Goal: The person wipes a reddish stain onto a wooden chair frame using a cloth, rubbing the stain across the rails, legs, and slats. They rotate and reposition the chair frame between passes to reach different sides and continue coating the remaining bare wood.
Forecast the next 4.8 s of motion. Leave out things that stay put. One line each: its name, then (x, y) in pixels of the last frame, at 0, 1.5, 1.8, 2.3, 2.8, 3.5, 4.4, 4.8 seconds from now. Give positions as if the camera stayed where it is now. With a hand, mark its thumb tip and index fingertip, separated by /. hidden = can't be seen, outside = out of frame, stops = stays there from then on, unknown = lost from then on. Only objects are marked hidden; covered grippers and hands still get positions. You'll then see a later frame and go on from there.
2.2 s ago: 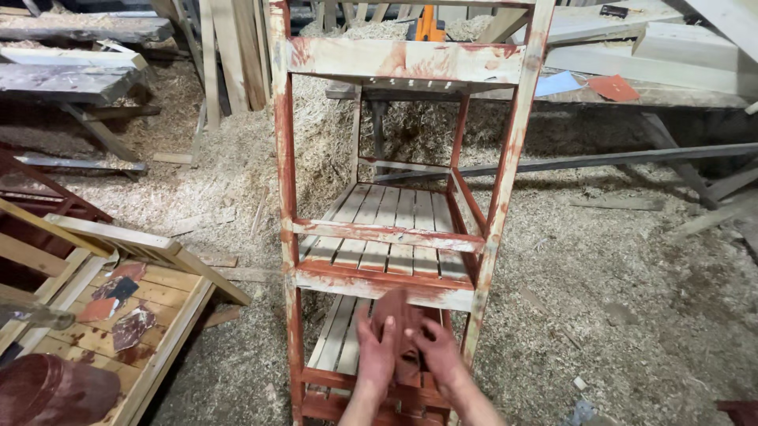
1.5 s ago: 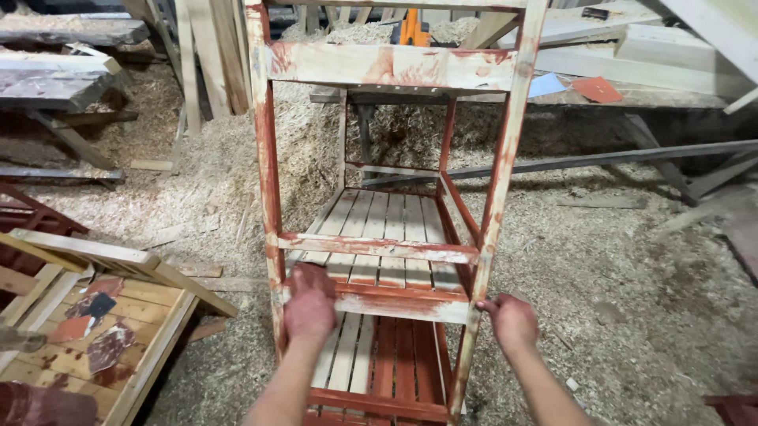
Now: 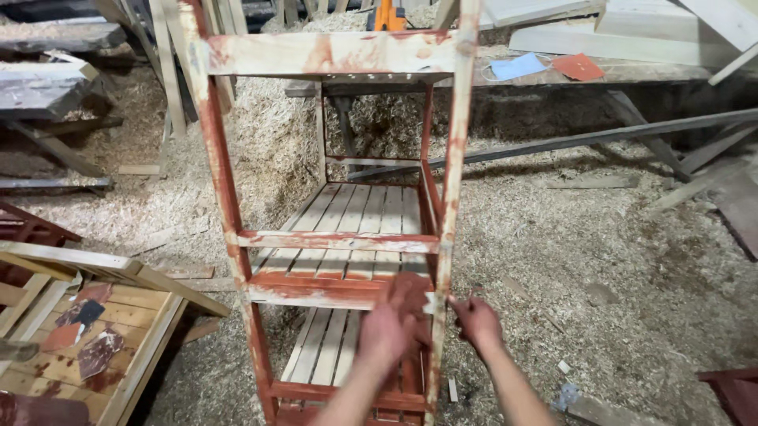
red-stained cloth: (407, 303) (450, 252) (503, 190) (391, 349) (276, 282) (389, 269) (368, 262) (357, 268)
left hand: (407, 325)/(401, 288) (398, 362)/(397, 356) (381, 327)/(370, 315) (416, 341)/(375, 287) (290, 261)/(287, 244) (406, 278)/(415, 253) (404, 272)/(400, 263) (374, 276)/(391, 248)
right hand: (451, 298)/(460, 314) (453, 213)/(455, 216) (512, 177)/(524, 157) (420, 303)/(401, 304) (453, 264)/(497, 245) (452, 261)/(497, 245) stops

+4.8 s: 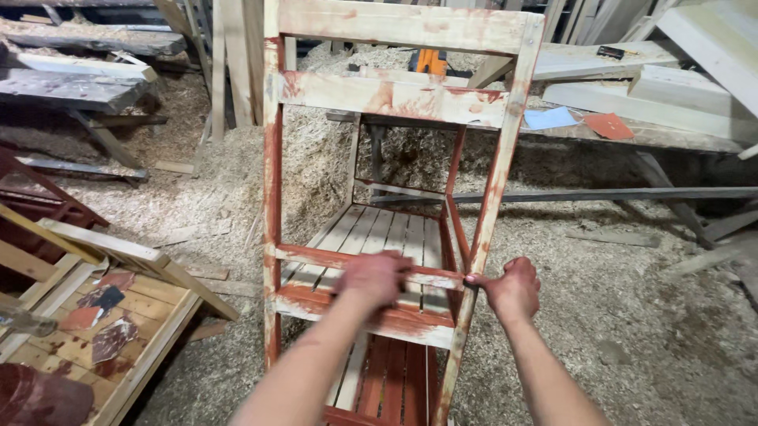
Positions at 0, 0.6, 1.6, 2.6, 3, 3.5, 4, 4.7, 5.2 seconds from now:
red-stained cloth: (379, 279) (404, 285) (435, 286) (290, 346) (374, 324) (273, 309) (368, 340) (296, 326) (334, 349)
left hand: (395, 290)/(413, 265) (435, 285)/(437, 281) (457, 298)/(449, 284) (275, 332)/(258, 322) (395, 329)/(366, 310) (283, 299)/(252, 287) (383, 325)/(361, 319) (295, 310)/(281, 311) (324, 325)/(306, 318)
right hand: (466, 281)/(509, 273) (466, 282)/(509, 274) (469, 281)/(508, 275) (475, 279)/(520, 272) (466, 332)/(509, 340) (465, 337)/(513, 329) (462, 331)/(504, 327) (461, 330)/(493, 326) (463, 331)/(501, 330)

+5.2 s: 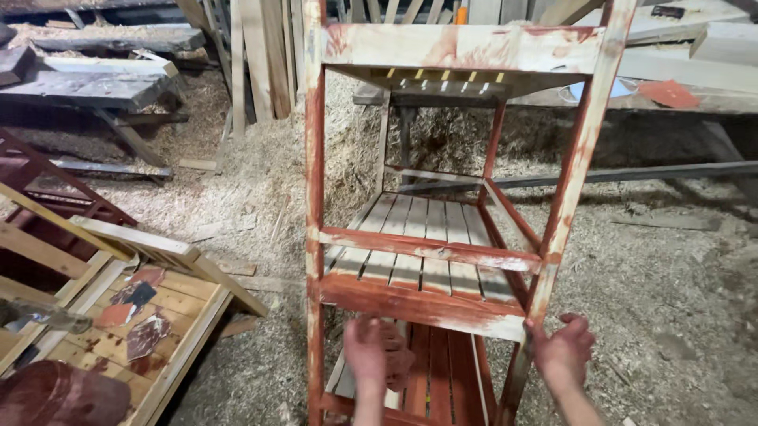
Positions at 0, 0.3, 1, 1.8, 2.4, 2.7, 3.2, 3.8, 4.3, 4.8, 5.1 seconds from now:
red-stained cloth: (384, 346) (304, 312) (391, 311) (423, 317) (376, 301) (485, 322) (335, 299) (380, 310) (522, 344) (382, 302) (459, 312)
left hand: (372, 319)/(350, 312) (285, 302)/(289, 320) (412, 309)/(381, 301) (442, 314)/(414, 310) (383, 284)/(353, 298) (514, 320)/(486, 306) (351, 297)/(328, 293) (396, 304)/(363, 307) (544, 378)/(546, 348) (380, 333)/(398, 319) (462, 329)/(484, 322)
right hand: (527, 324)/(571, 322) (533, 320)/(583, 318) (537, 324)/(583, 322) (533, 323)/(583, 314) (531, 326)/(577, 311) (530, 323)/(578, 312) (533, 324)/(583, 319) (533, 337)/(575, 330) (548, 326)/(568, 329) (523, 352)/(554, 345) (519, 351)/(546, 348)

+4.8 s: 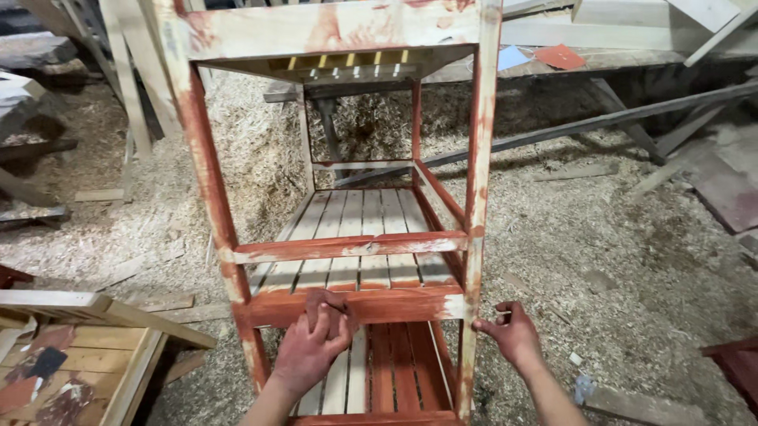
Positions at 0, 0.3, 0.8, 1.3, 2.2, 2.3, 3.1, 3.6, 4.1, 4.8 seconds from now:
red-stained cloth: (326, 310) (406, 302) (421, 306) (447, 300) (438, 326) (436, 331) (425, 343) (455, 297) (269, 321) (389, 304)
left hand: (329, 343)/(345, 323) (412, 318)/(431, 307) (424, 336)/(437, 330) (464, 326)/(472, 312) (455, 353)/(462, 322) (448, 370)/(453, 342) (440, 365)/(439, 354) (462, 329)/(481, 297) (277, 351)/(295, 307) (412, 295)/(368, 288)
right hand: (473, 324)/(500, 311) (470, 325)/(494, 315) (470, 323)/(503, 311) (470, 323)/(499, 306) (469, 319)/(491, 306) (479, 326)/(494, 319) (489, 320)/(493, 320) (499, 294)/(496, 293) (463, 292)/(482, 289) (495, 316)/(486, 297)

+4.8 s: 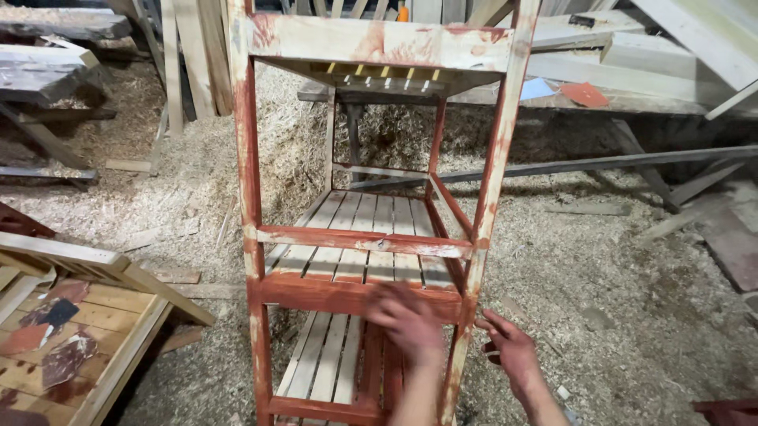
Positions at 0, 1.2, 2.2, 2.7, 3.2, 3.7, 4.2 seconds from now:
red-stained cloth: (393, 304) (375, 296) (251, 231) (361, 253) (400, 259) (270, 237) (472, 269)
left hand: (416, 299)/(376, 286) (378, 326)/(388, 326) (271, 224)/(241, 227) (384, 241)/(344, 238) (417, 284)/(405, 253) (277, 231)/(256, 231) (474, 274)/(470, 254)
right hand: (493, 331)/(486, 312) (496, 311)/(491, 307) (484, 256)/(500, 258) (474, 257)/(488, 251) (474, 257)/(504, 252) (475, 259)/(506, 256) (486, 254)/(500, 250)

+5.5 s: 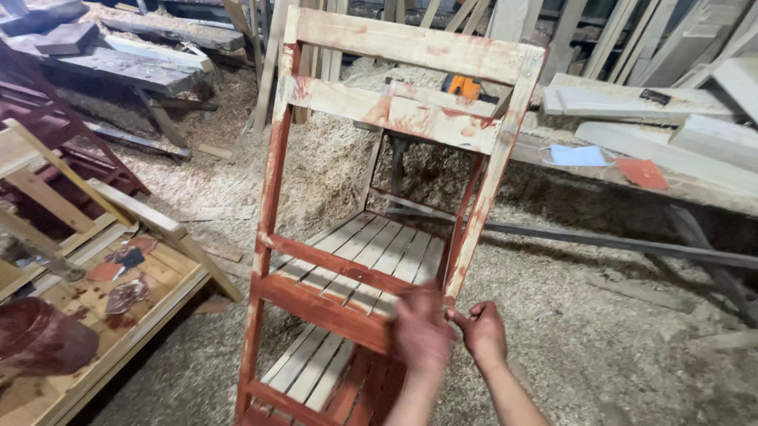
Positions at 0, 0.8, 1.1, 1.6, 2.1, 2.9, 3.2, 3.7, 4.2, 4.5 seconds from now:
red-stained cloth: (420, 312) (420, 303) (346, 275) (253, 238) (289, 286) (271, 263) (348, 285) (453, 339) outside outside
left hand: (443, 307)/(429, 284) (426, 316)/(420, 292) (356, 284)/(352, 274) (255, 234)/(244, 230) (279, 258)/(279, 252) (263, 244)/(264, 243) (367, 280)/(336, 270) (463, 340)/(455, 314) (525, 420)/(502, 377) (483, 420)/(474, 397)
right hand: (448, 312)/(475, 315) (449, 310)/(477, 316) (453, 312)/(483, 323) (461, 316)/(493, 334) (461, 312)/(488, 333) (456, 308)/(472, 330) (488, 320)/(488, 343) (506, 342)/(500, 360) outside/(494, 394) outside/(483, 405)

